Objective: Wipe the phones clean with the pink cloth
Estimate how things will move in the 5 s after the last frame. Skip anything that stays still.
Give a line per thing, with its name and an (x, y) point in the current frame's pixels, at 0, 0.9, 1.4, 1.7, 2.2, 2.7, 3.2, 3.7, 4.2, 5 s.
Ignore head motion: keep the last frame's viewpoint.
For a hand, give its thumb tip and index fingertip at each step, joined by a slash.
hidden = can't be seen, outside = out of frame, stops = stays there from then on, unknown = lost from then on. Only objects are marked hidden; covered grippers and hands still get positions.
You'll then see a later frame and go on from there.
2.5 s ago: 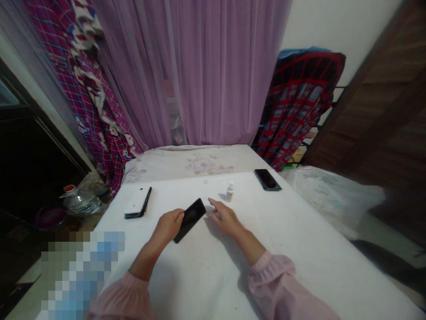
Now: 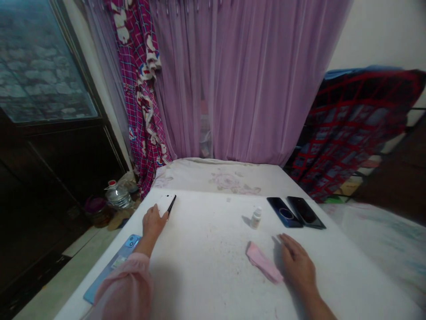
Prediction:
white phone with a black screen: (162, 206) (226, 250) (228, 253) (229, 257) (229, 257) (228, 260) (231, 259) (228, 259) (231, 257) (232, 253)
pink cloth: (264, 262) (264, 255) (252, 241) (236, 239) (239, 241) (227, 246) (239, 249) (222, 244) (252, 249) (251, 255)
left hand: (165, 212)/(158, 205) (216, 242)/(217, 250) (223, 270)/(215, 242) (219, 268)/(219, 243) (216, 266)/(216, 244) (221, 274)/(219, 246) (221, 272)/(216, 246) (220, 272)/(217, 246) (220, 269)/(214, 247) (226, 266)/(225, 241)
right hand: (282, 244)/(278, 237) (268, 259)/(261, 251) (253, 242)/(247, 235) (240, 243)/(231, 237) (243, 242)/(236, 239) (231, 248)/(225, 247) (242, 249)/(235, 249) (224, 248)/(216, 246) (254, 248)/(247, 245) (253, 258)/(246, 254)

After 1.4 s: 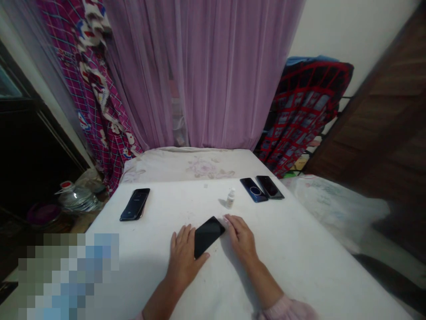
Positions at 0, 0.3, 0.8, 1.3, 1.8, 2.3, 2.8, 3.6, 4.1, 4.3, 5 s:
pink cloth: (227, 221) (213, 222) (216, 223) (205, 231) (217, 230) (200, 230) (228, 228) (227, 234) (224, 228) (231, 235) (209, 239)
left hand: (203, 252)/(194, 229) (199, 252)/(198, 229) (197, 250)/(195, 231) (201, 257)/(198, 231) (201, 255)/(195, 232) (200, 254)/(196, 232) (200, 253)/(193, 234) (205, 248)/(203, 226) (204, 248)/(201, 224) (206, 246)/(199, 222) (198, 248)/(195, 228)
right hand: (229, 222)/(223, 216) (217, 225)/(209, 221) (220, 223)/(214, 222) (209, 231)/(203, 232) (219, 230)/(213, 231) (203, 233)/(195, 232) (229, 226)/(224, 225) (229, 236)/(223, 233) (226, 229)/(221, 228) (232, 234)/(229, 233) (213, 246)/(203, 242)

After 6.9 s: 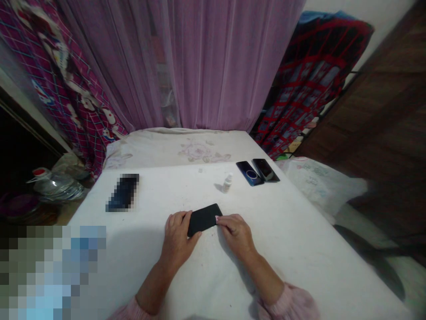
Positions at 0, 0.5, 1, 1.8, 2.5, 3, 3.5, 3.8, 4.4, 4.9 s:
pink cloth: (218, 219) (216, 208) (211, 204) (212, 212) (210, 220) (205, 212) (200, 209) (201, 211) (197, 212) (195, 221)
left hand: (196, 230)/(192, 212) (195, 230)/(192, 213) (195, 230)/(192, 213) (194, 231)/(193, 212) (195, 232)/(193, 213) (195, 232)/(193, 213) (194, 232)/(192, 212) (190, 233)/(188, 214) (191, 234)/(189, 214) (190, 236)/(190, 216)
right hand: (222, 222)/(214, 222) (220, 212)/(212, 212) (215, 206)/(208, 206) (216, 215)/(208, 215) (215, 222)/(205, 223) (210, 216)/(201, 218) (205, 211)/(197, 213) (206, 214)/(197, 215) (203, 213)/(193, 214) (201, 223)/(192, 226)

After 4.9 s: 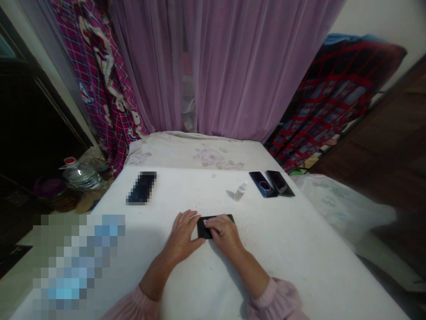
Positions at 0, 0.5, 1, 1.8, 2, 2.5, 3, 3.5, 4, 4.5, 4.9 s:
pink cloth: (206, 223) (206, 234) (198, 232) (201, 238) (210, 235) (245, 226) (233, 228) (227, 226) (228, 229) (231, 232) (230, 236)
left hand: (199, 238)/(201, 218) (199, 239)/(201, 218) (198, 238)/(200, 219) (201, 240)/(201, 220) (201, 240)/(200, 220) (195, 235)/(197, 212) (219, 229)/(219, 221) (221, 227)/(218, 230) (223, 231)/(220, 231) (226, 232)/(219, 226) (230, 237)/(224, 235)
right hand: (212, 226)/(203, 228) (210, 236)/(202, 240) (206, 233)/(196, 237) (208, 238)/(200, 245) (215, 236)/(208, 242) (242, 218)/(240, 215) (235, 221)/(231, 217) (240, 219)/(235, 220) (232, 227)/(232, 210) (240, 223)/(238, 215) (242, 222)/(237, 216)

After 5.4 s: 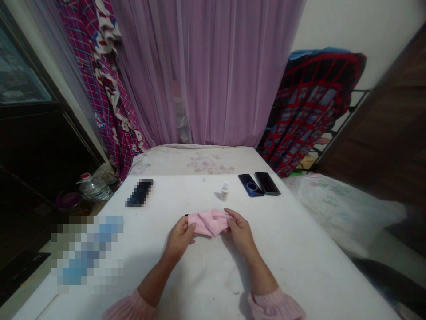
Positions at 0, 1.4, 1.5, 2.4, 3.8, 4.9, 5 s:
pink cloth: (209, 223) (214, 232) (215, 223) (204, 231) (212, 225) (204, 223) (204, 223)
left hand: (199, 224)/(196, 225) (199, 230)/(206, 229) (199, 211)/(205, 212) (187, 226)/(188, 225) (199, 221)/(202, 211) (194, 223)/(194, 209) (193, 221)/(194, 207)
right hand: (225, 219)/(222, 210) (221, 247)/(216, 236) (227, 225)/(218, 218) (218, 225)/(219, 231) (225, 225)/(223, 218) (212, 216)/(209, 217) (211, 215)/(209, 213)

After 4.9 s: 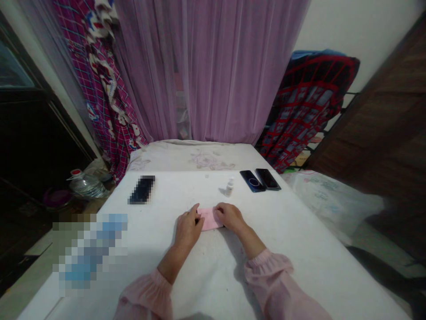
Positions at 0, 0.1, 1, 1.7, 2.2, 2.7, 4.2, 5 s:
white phone with a black screen: (211, 222) (211, 222) (211, 222) (211, 222) (208, 220) (204, 219) (203, 213) (202, 213)
pink cloth: (210, 219) (210, 219) (206, 216) (211, 213) (235, 211) (217, 220) (214, 226) (213, 216)
left hand: (200, 218)/(199, 204) (199, 217)/(199, 203) (199, 210)/(195, 210) (201, 207)/(200, 209) (201, 227)/(198, 210) (198, 230)/(197, 211) (202, 236)/(199, 218) (201, 239)/(198, 220)
right hand: (217, 212)/(215, 212) (216, 210)/(214, 209) (212, 208)/(211, 210) (212, 206)/(211, 203) (235, 208)/(233, 207) (219, 225)/(212, 214) (214, 226)/(213, 223) (221, 218)/(213, 217)

